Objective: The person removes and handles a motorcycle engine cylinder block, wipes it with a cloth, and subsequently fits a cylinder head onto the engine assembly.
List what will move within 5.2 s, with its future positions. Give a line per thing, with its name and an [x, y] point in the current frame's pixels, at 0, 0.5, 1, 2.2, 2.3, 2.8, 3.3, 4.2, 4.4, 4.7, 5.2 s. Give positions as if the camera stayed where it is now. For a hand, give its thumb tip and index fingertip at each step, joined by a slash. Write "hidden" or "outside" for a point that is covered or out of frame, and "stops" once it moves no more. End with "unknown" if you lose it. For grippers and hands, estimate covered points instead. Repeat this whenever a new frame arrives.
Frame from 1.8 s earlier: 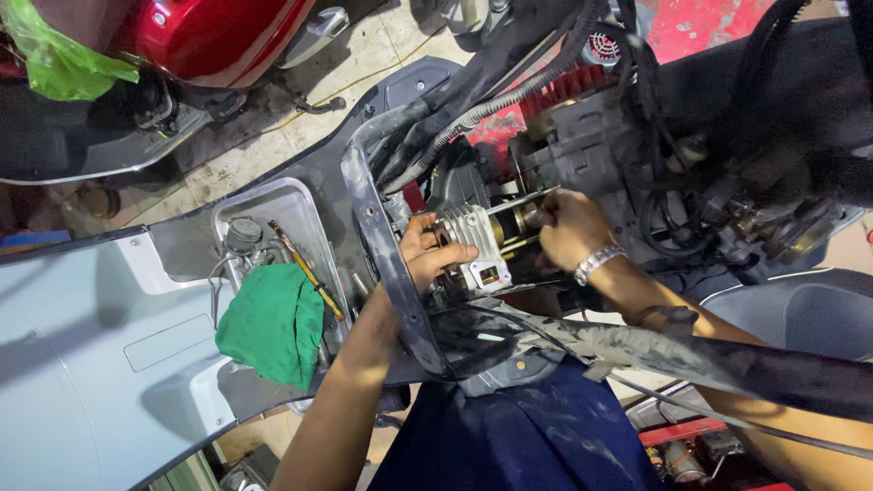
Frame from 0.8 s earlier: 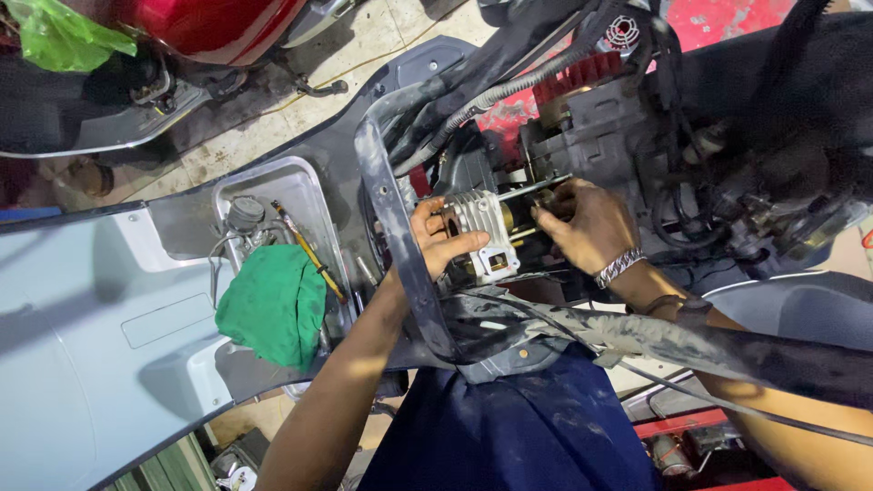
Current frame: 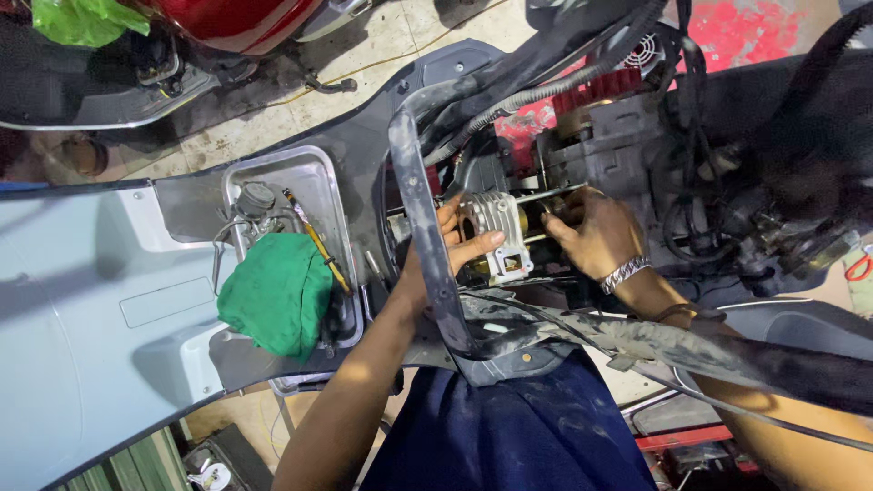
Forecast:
left hand: [497, 237]/[464, 196] [503, 245]/[479, 203] [467, 212]/[469, 233] [503, 238]/[493, 200] [503, 240]/[498, 211] [505, 242]/[492, 204] [444, 208]/[480, 231] [493, 263]/[487, 240] [505, 268]/[500, 248] [495, 272]/[465, 247] [499, 266]/[467, 242]
right hand: [544, 219]/[567, 206] [548, 218]/[573, 204] [550, 209]/[561, 174] [566, 253]/[546, 228] [567, 253]/[546, 230] [562, 254]/[545, 236] [559, 258]/[549, 229] [560, 282]/[545, 261] [548, 289]/[530, 281] [555, 270]/[528, 254] [551, 258]/[541, 253]

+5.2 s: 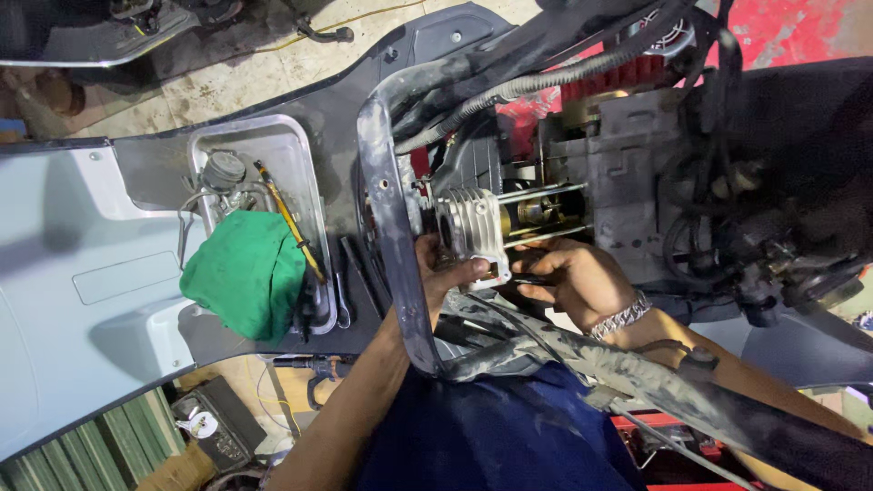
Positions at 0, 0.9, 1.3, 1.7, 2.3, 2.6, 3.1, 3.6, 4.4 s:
silver finned cylinder block: [473, 235] [497, 231] [496, 226] [515, 209] [514, 219] [518, 213] [505, 232] [499, 236] [494, 231]
long thin yellow and black chain guide: [289, 221] [289, 221] [289, 221] [297, 232] [284, 245] [350, 317] hidden hidden hidden
left hand: [483, 267]/[452, 233] [510, 262]/[481, 236] [494, 271]/[504, 251] [284, 216]/[274, 211] [259, 238]/[257, 224] [374, 288]/[382, 274] [415, 277]/[417, 266] [421, 262]/[420, 249] [350, 305]/[340, 297]
right hand: [540, 261]/[529, 254] [544, 247]/[521, 250] [541, 257]/[528, 253] [550, 246]/[548, 235] [552, 256]/[548, 252] [557, 251]/[550, 245] [537, 269]/[538, 266] [529, 271]/[530, 269] [527, 270]/[526, 265]

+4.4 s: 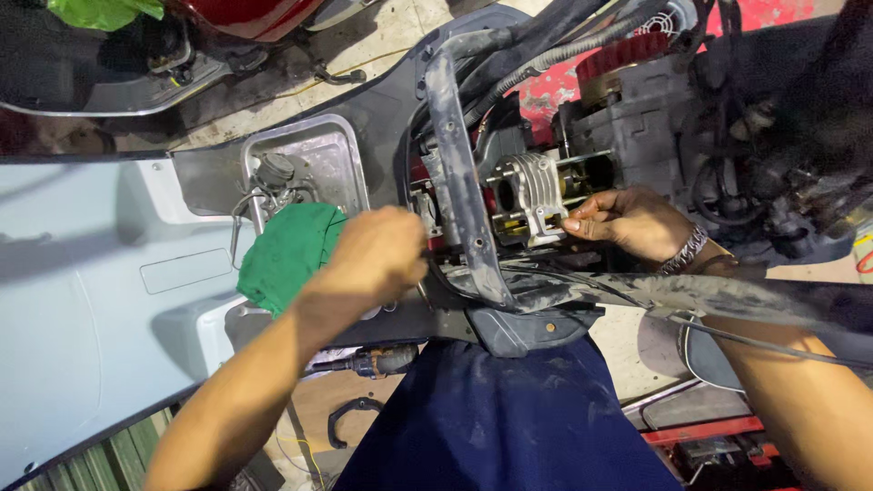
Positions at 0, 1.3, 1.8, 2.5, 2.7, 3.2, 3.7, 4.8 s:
left hand: [410, 263]/[399, 257] [487, 237]/[484, 234] [459, 234]/[455, 232] [467, 237]/[471, 232] [465, 231]/[478, 215] [471, 236]/[468, 237] [478, 241]/[472, 239] [487, 238]/[472, 241]
right hand: [573, 228]/[569, 228] [579, 229]/[576, 228] [601, 251]/[571, 229] [591, 248]/[566, 221] [598, 249]/[566, 221] [596, 256]/[569, 229] stops

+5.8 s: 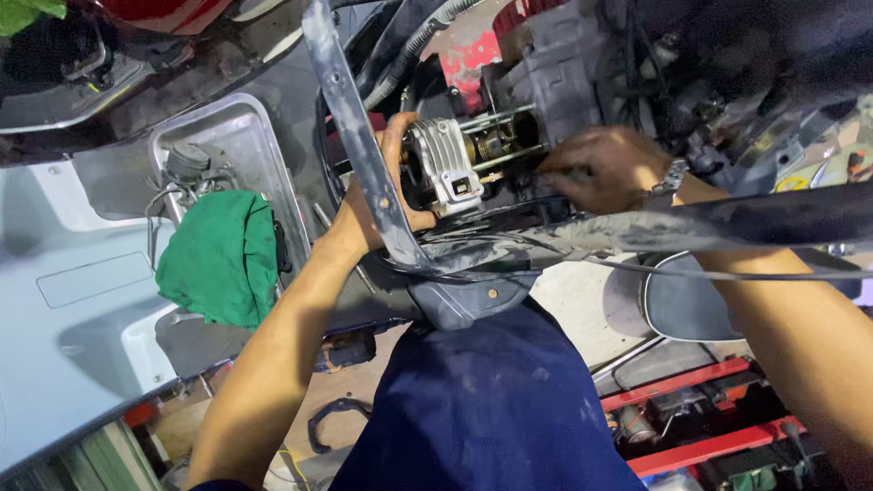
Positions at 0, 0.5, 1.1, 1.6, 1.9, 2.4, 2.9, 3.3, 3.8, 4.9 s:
silver finned cylinder block: [445, 166] [453, 155] [447, 155] [453, 151] [448, 154] [443, 153] [443, 152] [445, 153] [442, 152] [449, 166]
left hand: [434, 221]/[408, 114] [438, 216]/[410, 106] [438, 213]/[402, 100] [439, 212]/[409, 100] [442, 212]/[406, 101] [438, 209]/[401, 101] [432, 213]/[405, 106] [434, 214]/[406, 102] [431, 214]/[404, 101] [425, 212]/[428, 198]
right hand: [550, 177]/[545, 163] [528, 212]/[520, 200] [536, 203]/[546, 200] [527, 206]/[535, 204] [525, 206]/[533, 205] [526, 205]/[531, 205] [552, 219]/[526, 200] [515, 190]/[519, 157] [557, 162]/[540, 147] [519, 205]/[484, 183]

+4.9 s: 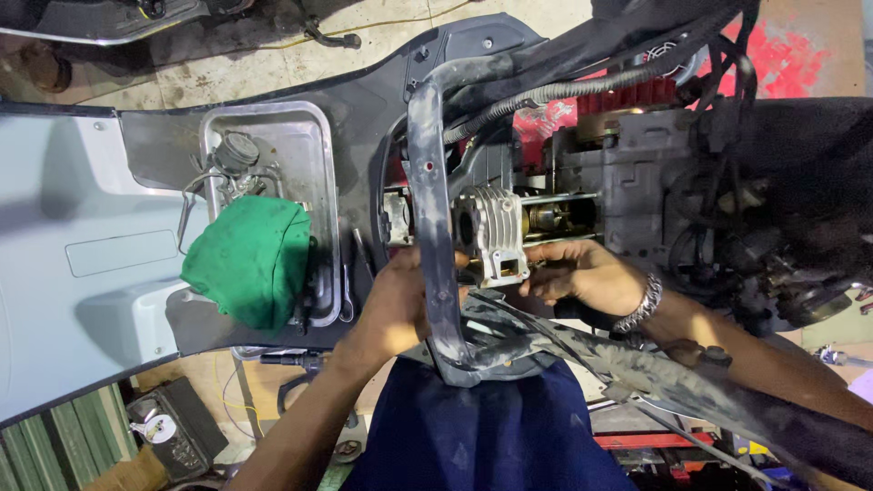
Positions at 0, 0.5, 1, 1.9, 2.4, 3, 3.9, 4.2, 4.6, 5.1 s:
left hand: [460, 288]/[464, 265] [469, 295]/[469, 277] [486, 276]/[472, 276] [489, 288]/[479, 265] [486, 300]/[478, 274] [481, 287]/[478, 271] [476, 286]/[476, 269] [476, 287]/[479, 263] [476, 287]/[444, 217] [479, 278]/[475, 178]
right hand: [551, 292]/[521, 256] [543, 299]/[517, 265] [537, 300]/[508, 263] [540, 297]/[509, 264] [570, 317]/[517, 250] [577, 317]/[515, 251] [548, 307]/[509, 260] [549, 299]/[508, 260] [552, 304]/[507, 265] [546, 294]/[514, 263]

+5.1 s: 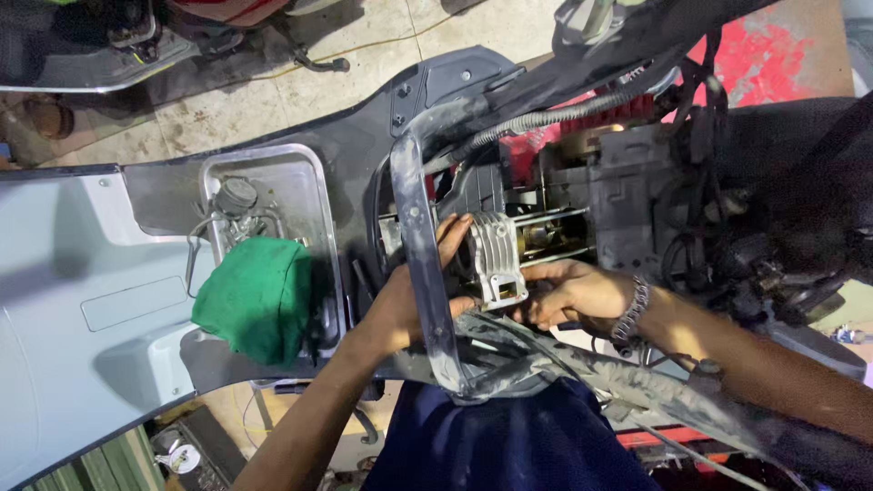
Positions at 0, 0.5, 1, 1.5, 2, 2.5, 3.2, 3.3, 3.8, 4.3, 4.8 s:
left hand: [473, 312]/[462, 215] [468, 314]/[464, 282] [483, 318]/[471, 281] [491, 310]/[473, 286] [489, 319]/[474, 289] [484, 330]/[465, 289] [485, 324]/[467, 287] [486, 322]/[470, 288] [485, 316]/[469, 293] [471, 295]/[461, 270] [449, 291]/[447, 287]
right hand: [542, 316]/[509, 285] [529, 313]/[501, 288] [520, 314]/[497, 294] [538, 326]/[507, 282] [555, 342]/[511, 299] [561, 321]/[518, 281] [554, 329]/[511, 285] [557, 329]/[512, 281] [560, 335]/[524, 283] [563, 346]/[521, 301] [568, 319]/[538, 277]

